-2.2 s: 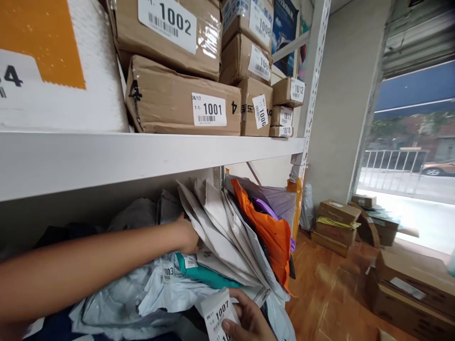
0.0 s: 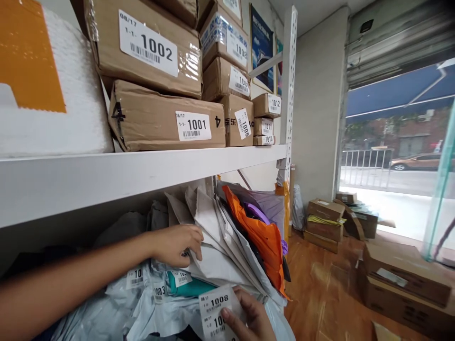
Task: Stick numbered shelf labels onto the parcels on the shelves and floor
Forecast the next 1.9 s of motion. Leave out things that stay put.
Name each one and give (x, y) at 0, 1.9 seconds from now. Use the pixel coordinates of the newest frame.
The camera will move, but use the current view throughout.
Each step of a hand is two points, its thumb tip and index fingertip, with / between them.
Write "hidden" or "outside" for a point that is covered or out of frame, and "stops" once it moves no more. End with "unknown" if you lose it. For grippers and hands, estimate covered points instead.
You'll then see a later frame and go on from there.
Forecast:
white paper mailer: (203, 256) (212, 263)
white paper mailer: (213, 232) (227, 244)
left hand: (190, 262)/(202, 267) (213, 228)/(214, 232)

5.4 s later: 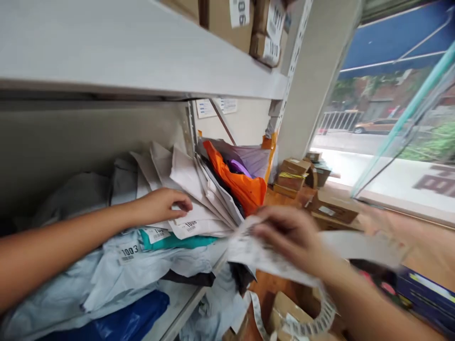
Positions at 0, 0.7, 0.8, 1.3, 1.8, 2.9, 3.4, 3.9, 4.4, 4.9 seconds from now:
strip of numbered labels: (267, 258) (214, 253) (211, 239) (224, 239) (196, 229) (225, 227) (214, 228) (223, 233) (250, 238) (225, 232)
white paper mailer: (192, 207) (178, 204) stops
white paper mailer: (196, 183) (196, 183) (196, 183) (194, 173) (190, 171) stops
gray plastic mailer: (222, 194) (222, 194) (222, 194) (222, 194) (222, 194) (237, 192) (230, 196) (220, 195) (225, 189) (230, 196)
left hand: (187, 214)/(189, 212) (182, 204)/(182, 206) (183, 205)/(183, 205) (179, 185)/(179, 186) (189, 190)/(179, 193) (220, 195)/(230, 186) (212, 198)/(214, 200) (208, 197)/(212, 197) (205, 191)/(208, 190) (216, 190)/(212, 191)
right hand: (249, 225)/(250, 230) (190, 214)/(197, 223) (199, 208)/(207, 223) (220, 223)/(220, 221) (188, 193)/(193, 206) (228, 218)/(220, 218) (219, 193)/(213, 193) (218, 211)/(212, 210) (246, 205)/(240, 213) (218, 191)/(214, 194)

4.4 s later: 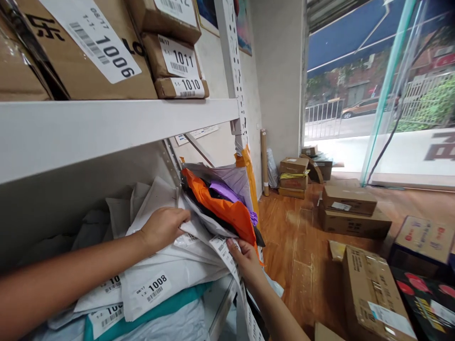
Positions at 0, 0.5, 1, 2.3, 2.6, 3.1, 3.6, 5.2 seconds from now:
strip of numbered labels: (240, 286) (209, 282) (230, 304) (214, 297) (212, 301) (239, 283) (218, 274) (255, 249)
orange plastic mailer: (226, 210) (226, 210) (226, 210) (226, 210) (226, 210) (220, 222) (225, 223) (214, 240)
gray plastic mailer: (206, 223) (213, 229) (206, 219) (193, 235) hidden hidden hidden hidden
left hand: (183, 231)/(186, 228) (195, 226)/(193, 227) (193, 224)/(187, 226) (201, 234)/(195, 244) (200, 236)/(198, 236) (197, 243)/(207, 249) (210, 238)/(210, 236) (218, 230)/(214, 228)
right hand: (229, 241)/(226, 250) (195, 230)/(193, 233) (198, 238)/(203, 234) (203, 240)/(204, 252) (194, 247)/(200, 260) (236, 255)/(231, 257) (218, 240)/(221, 256) (259, 232)/(253, 249)

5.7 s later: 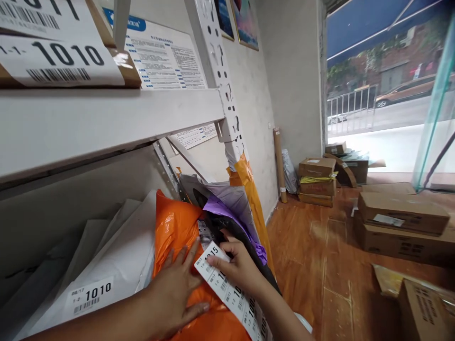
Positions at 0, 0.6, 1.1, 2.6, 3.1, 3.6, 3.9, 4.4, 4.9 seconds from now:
strip of numbered labels: (233, 294) (228, 288) (244, 313) hidden (228, 293) (254, 313) (271, 306) (234, 282) (246, 284)
orange plastic mailer: (186, 270) (184, 262) (188, 296) stops
black plastic mailer: (226, 230) (229, 230) (223, 237) (234, 251) (216, 263) stops
purple plastic mailer: (233, 220) (233, 220) (233, 220) (233, 220) (233, 220) (233, 220) (231, 224) (216, 221) (216, 221)
white label numbered 1015: (209, 259) (211, 262) (228, 277) outside stops
white label numbered 1017: hidden hidden hidden hidden hidden (241, 284) (253, 265) (219, 243) (230, 236)
left hand: (208, 307)/(212, 271) (207, 310)/(197, 272) (226, 271)/(232, 280) (208, 246)/(217, 239) (214, 251)/(209, 257) (207, 252)/(209, 250) (209, 214)/(216, 214) (216, 229)/(212, 240) (224, 240)/(221, 239)
right hand: (205, 259)/(220, 272) (207, 263)/(226, 270) (227, 267)/(232, 291) unknown

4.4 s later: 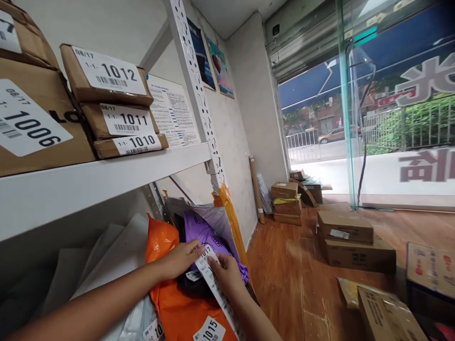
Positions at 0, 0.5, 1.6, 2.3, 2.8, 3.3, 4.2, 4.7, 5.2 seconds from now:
strip of numbered labels: (219, 292) (229, 293) (253, 301) (228, 311) (220, 299) (221, 299) (222, 295) hidden hidden
purple plastic mailer: (206, 237) (206, 237) (209, 247) (200, 246) (200, 246) (200, 246) (200, 246) (200, 246) (210, 246)
white label numbered 1017: (205, 258) (215, 251) (241, 266) (209, 269) (207, 269) (205, 271) (208, 264) (208, 261) (209, 248)
left hand: (203, 245)/(199, 257) (210, 254)/(207, 255) (216, 271)/(210, 279) (207, 256)/(205, 262) (207, 257)/(204, 267) unknown
right hand: (205, 255)/(208, 266) (217, 253)/(216, 260) (242, 269)/(238, 272) (209, 269)/(217, 279) (205, 268)/(211, 275) (207, 271)/(209, 273) (206, 268)/(216, 278) unknown

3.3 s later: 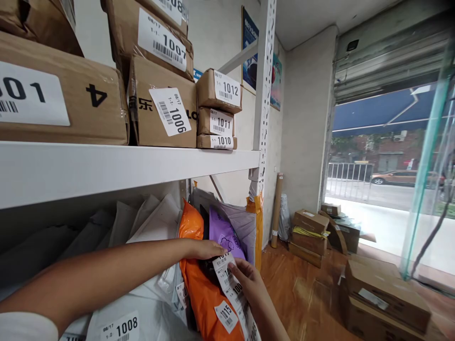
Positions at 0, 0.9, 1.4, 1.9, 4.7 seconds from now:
strip of numbered labels: (235, 294) (234, 292) hidden hidden outside
purple plastic mailer: (225, 237) (225, 237) (225, 237) (229, 244) (238, 237)
white label numbered 1017: (224, 263) (225, 259) (225, 257) (231, 245) (231, 245)

